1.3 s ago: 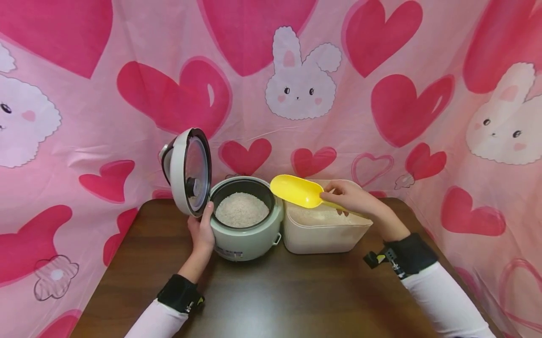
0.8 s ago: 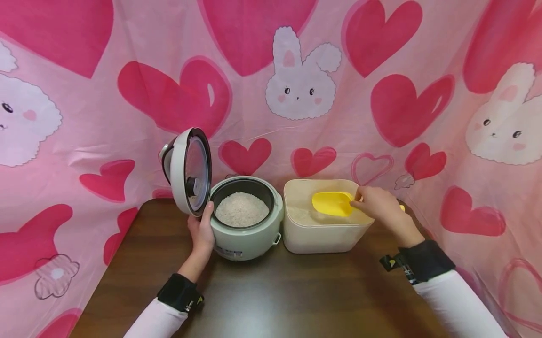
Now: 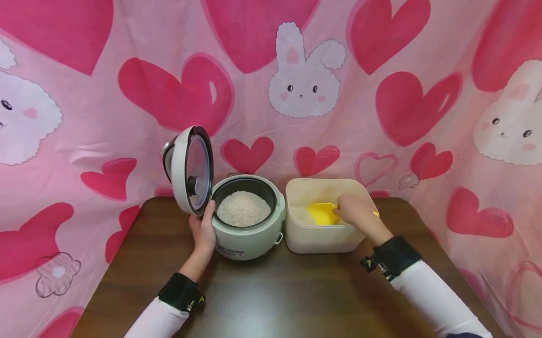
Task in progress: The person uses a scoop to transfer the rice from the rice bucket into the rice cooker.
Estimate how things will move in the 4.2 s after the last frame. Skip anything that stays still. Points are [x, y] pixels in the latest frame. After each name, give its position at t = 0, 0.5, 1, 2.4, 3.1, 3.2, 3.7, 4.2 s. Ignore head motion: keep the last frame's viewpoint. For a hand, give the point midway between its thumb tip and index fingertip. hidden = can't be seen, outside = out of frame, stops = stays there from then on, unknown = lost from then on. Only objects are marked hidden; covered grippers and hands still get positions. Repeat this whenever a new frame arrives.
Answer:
yellow plastic scoop: [327, 214] [313, 214] [319, 205] [276, 191] [268, 187] stops
right hand: [337, 215] [325, 213] [336, 205] [295, 191] [286, 186] stops

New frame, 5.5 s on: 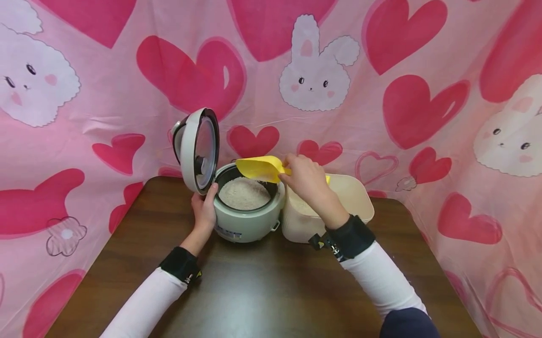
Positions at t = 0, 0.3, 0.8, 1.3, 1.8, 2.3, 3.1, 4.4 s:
yellow plastic scoop: [266, 169] [266, 171] [269, 172] [275, 175] [300, 198] [311, 242] [322, 267] [320, 273]
right hand: [281, 172] [281, 174] [284, 176] [292, 180] [321, 207] [332, 255] [340, 289] [335, 306]

